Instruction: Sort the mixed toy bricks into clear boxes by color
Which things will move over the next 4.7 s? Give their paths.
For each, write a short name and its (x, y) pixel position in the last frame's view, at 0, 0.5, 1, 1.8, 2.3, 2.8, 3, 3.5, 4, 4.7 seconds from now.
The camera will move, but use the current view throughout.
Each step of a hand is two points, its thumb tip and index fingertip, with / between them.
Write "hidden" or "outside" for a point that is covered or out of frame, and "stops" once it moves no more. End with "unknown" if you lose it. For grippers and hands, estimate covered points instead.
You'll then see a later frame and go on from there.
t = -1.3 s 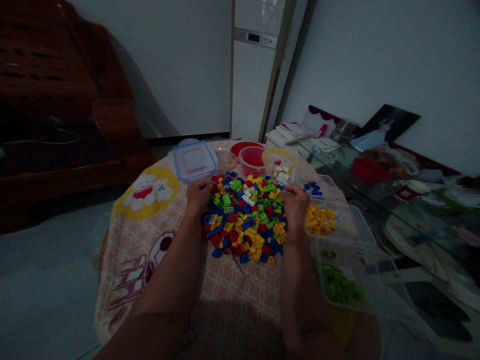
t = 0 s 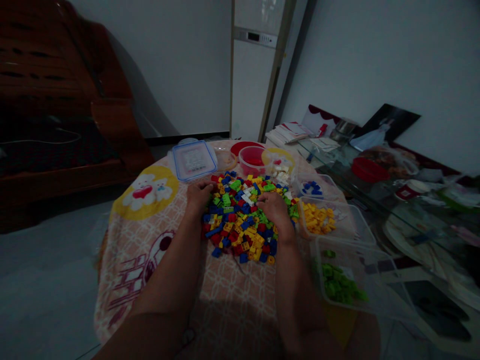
small blue toy brick: (259, 203) (269, 198) hidden hidden hidden hidden hidden hidden hidden hidden
right hand: (257, 204)/(255, 205) (270, 198)/(269, 199) (305, 190)/(309, 188) (254, 207)/(253, 209) (255, 203)/(252, 204) (246, 213)/(246, 211) (250, 206)/(250, 205) (300, 190)/(304, 185) (288, 191)/(285, 187) (247, 208)/(243, 204)

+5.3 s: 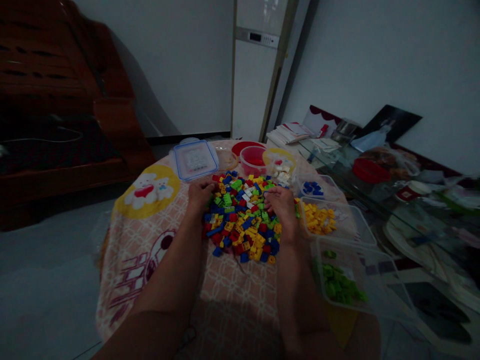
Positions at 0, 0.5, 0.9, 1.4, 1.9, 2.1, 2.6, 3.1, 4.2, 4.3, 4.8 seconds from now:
small blue toy brick: hidden hidden hidden (236, 205) (246, 198) (268, 192) (307, 186) hidden hidden hidden hidden
small blue toy brick: hidden hidden hidden hidden hidden hidden hidden hidden (260, 209) (264, 206) (312, 186)
right hand: (264, 194)/(265, 194) (308, 191)/(310, 186) (277, 191)/(273, 190) (238, 210)/(235, 209) (246, 198)/(243, 202) (264, 190)/(263, 193) (305, 189)/(305, 184) (248, 224)/(248, 219) (260, 210)/(259, 208) (263, 207)/(264, 204) (307, 190)/(313, 184)

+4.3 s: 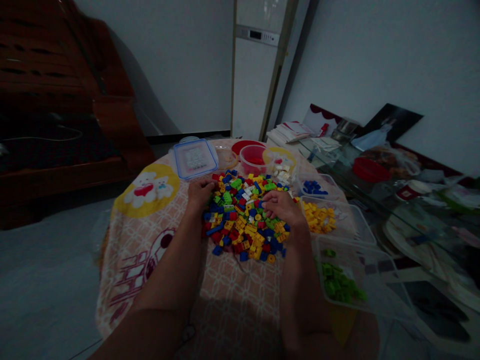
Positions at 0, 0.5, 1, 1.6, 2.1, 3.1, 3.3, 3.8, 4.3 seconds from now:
small blue toy brick: (263, 205) (311, 185) hidden hidden hidden hidden hidden hidden hidden
small blue toy brick: hidden hidden hidden (253, 210) (261, 200) hidden hidden hidden hidden
small blue toy brick: hidden hidden hidden hidden hidden hidden hidden (228, 211) (246, 202)
right hand: (262, 206)/(264, 203) (307, 189)/(312, 183) (259, 205)/(257, 207) (255, 217)/(248, 212) (259, 203)/(261, 200) (302, 187)/(310, 179) (293, 188)/(292, 183) (229, 214)/(228, 213) (248, 205)/(243, 206)

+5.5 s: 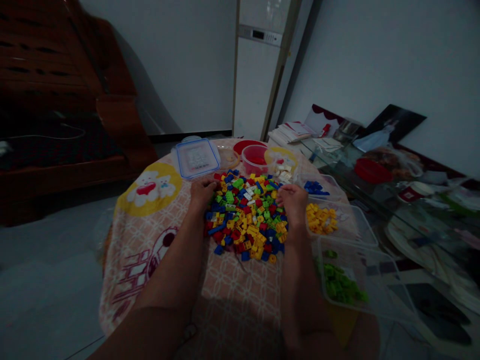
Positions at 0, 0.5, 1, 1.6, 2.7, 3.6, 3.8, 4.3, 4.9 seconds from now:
small blue toy brick: hidden hidden hidden hidden hidden (229, 219) (235, 212) (310, 184) hidden
right hand: (280, 190)/(280, 190) (292, 189)/(289, 186) (232, 206)/(232, 206) (227, 216)/(230, 217) (249, 206)/(243, 208) (230, 224)/(229, 222) (235, 218)/(234, 218) (302, 187)/(308, 181) (267, 188)/(262, 187)

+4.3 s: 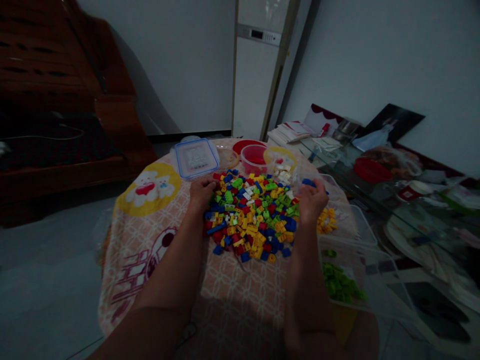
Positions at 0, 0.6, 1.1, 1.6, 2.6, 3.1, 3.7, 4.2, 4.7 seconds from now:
small blue toy brick: hidden hidden hidden (220, 210) (309, 185) hidden hidden hidden hidden
small blue toy brick: hidden hidden hidden hidden hidden hidden (227, 209) (237, 201) hidden
left hand: (214, 185)/(218, 183) (216, 185)/(220, 183) (225, 178)/(229, 175) (215, 186)/(219, 184) stops
right hand: (301, 187)/(307, 180) (266, 188)/(261, 186) (236, 202)/(230, 202) (222, 214)/(218, 211) (309, 189)/(310, 183) (247, 196)/(242, 196) (231, 212)/(223, 209) (236, 206)/(232, 202) (299, 186)/(304, 182)

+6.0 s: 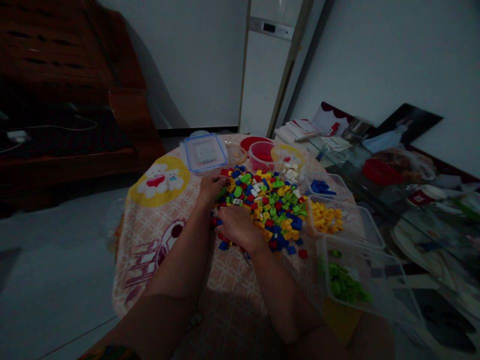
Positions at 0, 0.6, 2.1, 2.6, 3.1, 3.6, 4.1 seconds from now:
small blue toy brick: (217, 221) (263, 194) hidden hidden hidden hidden hidden
small blue toy brick: hidden hidden (228, 226) (228, 226) (224, 221) (259, 198) (317, 183)
right hand: (217, 226)/(218, 224) (262, 193)/(260, 197) (309, 185)/(313, 181) (234, 227)/(227, 225) (228, 221)/(224, 222) (258, 198)/(260, 202) (313, 186)/(316, 180)

